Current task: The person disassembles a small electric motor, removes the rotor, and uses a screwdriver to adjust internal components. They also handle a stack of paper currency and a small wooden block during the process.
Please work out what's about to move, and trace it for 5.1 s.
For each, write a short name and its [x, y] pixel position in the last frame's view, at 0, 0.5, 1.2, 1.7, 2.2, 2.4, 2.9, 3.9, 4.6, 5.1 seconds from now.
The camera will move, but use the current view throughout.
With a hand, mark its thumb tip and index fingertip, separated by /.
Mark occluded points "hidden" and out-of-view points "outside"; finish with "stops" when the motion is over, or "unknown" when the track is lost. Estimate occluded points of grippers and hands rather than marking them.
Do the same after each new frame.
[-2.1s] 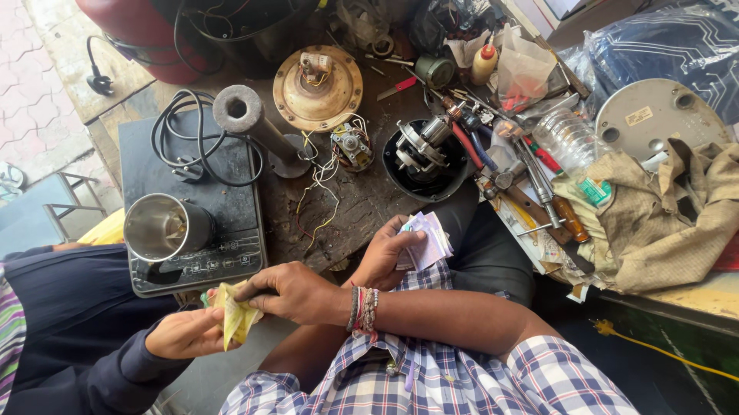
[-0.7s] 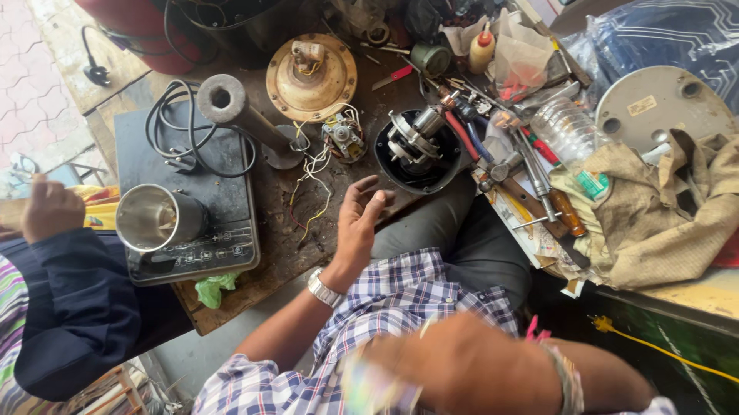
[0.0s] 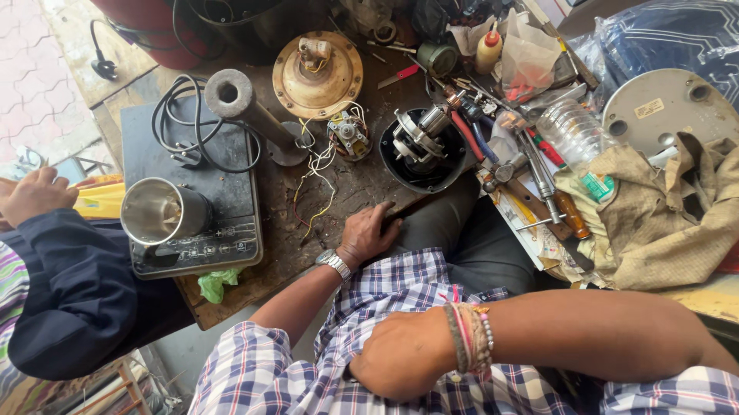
black plastic motor housing: [423, 158] [423, 158] [423, 158] [437, 158] [439, 159] [439, 154] [430, 121] [401, 82] stops
motor rotor with shaft: [433, 120] [433, 120] hidden hidden [441, 113] [430, 109] [350, 114] [384, 151] [381, 155] hidden
round metal motor end bracket: [416, 141] [416, 141] hidden hidden hidden hidden [380, 133] [417, 164] [412, 164] [401, 170]
left hand: [398, 224]/[389, 204] [399, 201]/[391, 185] [447, 149]/[435, 101] [444, 146]/[434, 101] [439, 149]/[435, 102] [440, 136]/[428, 89] [380, 149]/[346, 101] [395, 159]/[384, 134] [377, 153]/[369, 144] [369, 154]/[387, 153]
right hand: [389, 379]/[389, 368] [373, 373]/[380, 369] [433, 208]/[451, 175] [426, 193]/[436, 179] [425, 193]/[437, 180] [426, 193]/[436, 181] [444, 166]/[445, 156] [401, 193]/[421, 142] [393, 195]/[428, 141] [400, 201]/[423, 145]

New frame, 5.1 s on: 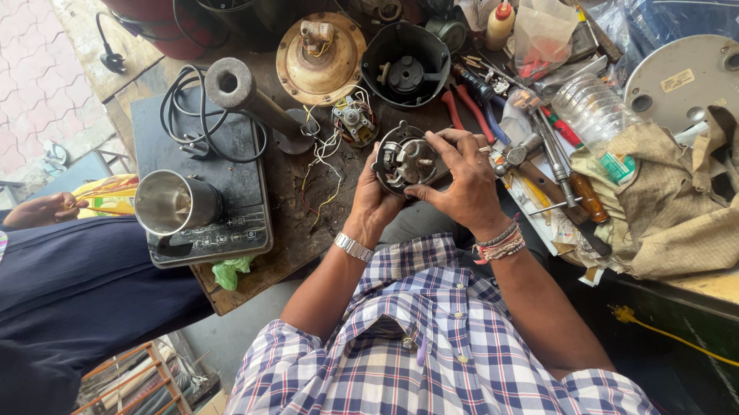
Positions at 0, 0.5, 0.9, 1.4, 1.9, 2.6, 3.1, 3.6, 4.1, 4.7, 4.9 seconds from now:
round metal motor end bracket: [408, 161] [415, 162] [415, 163] [418, 160] [420, 166] [419, 168] [421, 170] [422, 171] [420, 167] [429, 173] [429, 175]
left hand: [374, 145]/[394, 142] [384, 146]/[403, 143] [383, 145]/[405, 143] [383, 158]/[392, 157] [384, 169]/[403, 176] [386, 174]/[401, 172] [395, 182]/[409, 167] [394, 184]/[410, 169] [387, 172]/[396, 174] [398, 178]/[401, 165] [395, 175]/[400, 164]
right hand: [406, 195]/[428, 135] [408, 188]/[436, 143] [406, 185]/[438, 144] [418, 173]/[443, 145] [420, 175]/[447, 140] [421, 180]/[447, 144] [422, 180]/[447, 146] [424, 182]/[449, 146] [431, 200]/[438, 140] [438, 199]/[444, 151] [441, 199]/[446, 151]

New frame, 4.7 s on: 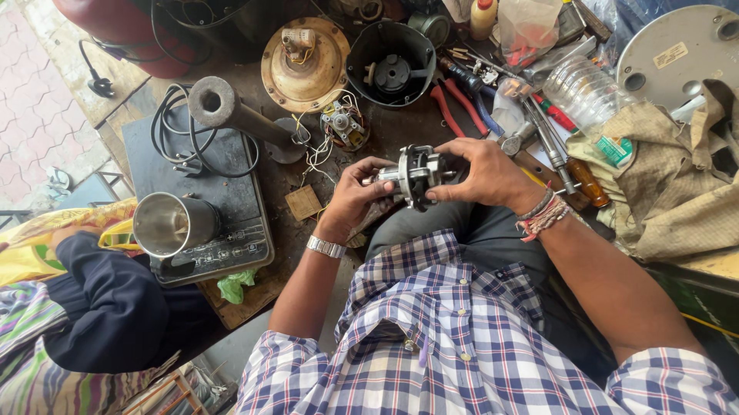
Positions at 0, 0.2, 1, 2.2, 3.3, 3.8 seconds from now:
motor rotor with shaft: [390, 179] [389, 178] [388, 179] [392, 183] [401, 186] [400, 190]
round metal motor end bracket: [420, 175] [420, 177] [420, 174] [420, 180] [432, 178] [434, 184]
left hand: [390, 183]/[393, 168] [387, 180]/[392, 168] [383, 176]/[393, 167] [393, 186]/[400, 172] [399, 195]/[403, 173] [401, 201]/[409, 175]
right hand: [431, 201]/[434, 152] [434, 200]/[436, 151] [430, 200]/[436, 147] [426, 200]/[434, 153] [435, 186]/[448, 155] [428, 206]/[448, 159]

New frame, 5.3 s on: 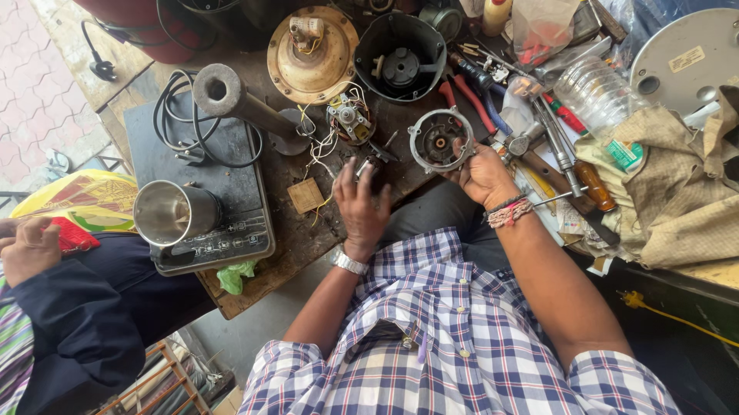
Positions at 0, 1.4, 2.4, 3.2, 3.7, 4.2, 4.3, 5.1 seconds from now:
folded tan banknote: [305, 196] [305, 196] [372, 130] [389, 158] [408, 168] [413, 184] [414, 187] hidden
left hand: [387, 185]/[368, 163] [421, 205]/[421, 184] [354, 140]/[356, 138] [379, 172]/[397, 143] [399, 170]/[407, 156] [409, 184]/[419, 161] [411, 189]/[425, 151] [418, 162]/[431, 135]
right hand: [458, 141]/[450, 142] [472, 175]/[471, 156] [396, 353]/[386, 336] [373, 340]/[383, 320] [369, 339]/[376, 315] [377, 331]/[380, 295] [377, 331]/[380, 298] [425, 210]/[435, 179]

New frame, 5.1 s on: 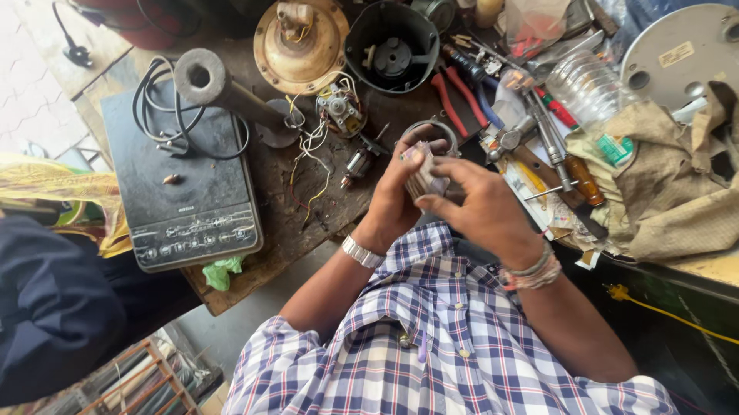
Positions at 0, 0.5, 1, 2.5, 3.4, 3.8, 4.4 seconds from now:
left hand: [415, 153]/[427, 127] [409, 153]/[432, 138] [410, 155]/[436, 140] [425, 164]/[436, 136] [421, 165]/[437, 141] [426, 171]/[440, 141] [412, 149]/[435, 133]
right hand: [422, 203]/[432, 172] [451, 177]/[453, 167] [455, 177]/[455, 169] [446, 170]/[450, 159] [448, 185]/[453, 178] [469, 174]/[460, 163] [453, 176]/[461, 155]

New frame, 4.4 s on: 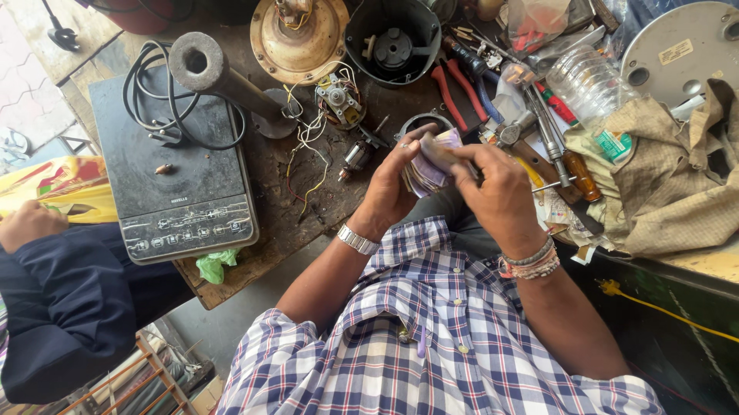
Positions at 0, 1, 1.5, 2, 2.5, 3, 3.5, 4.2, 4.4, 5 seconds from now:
left hand: [412, 142]/[435, 126] [406, 141]/[434, 126] [408, 143]/[436, 127] [414, 144]/[436, 130] [422, 141]/[433, 125] [392, 131]/[428, 128] [410, 144]/[431, 126] [432, 167]/[433, 130] [440, 169]/[437, 131] [441, 174]/[436, 127]
right hand: [453, 170]/[461, 149] [455, 165]/[455, 149] [459, 162]/[457, 149] [449, 167]/[455, 147] [432, 183]/[450, 153] [442, 173]/[443, 160] [446, 184]/[452, 169] [449, 179]/[454, 170] [446, 182]/[459, 170] [457, 166]/[461, 156]

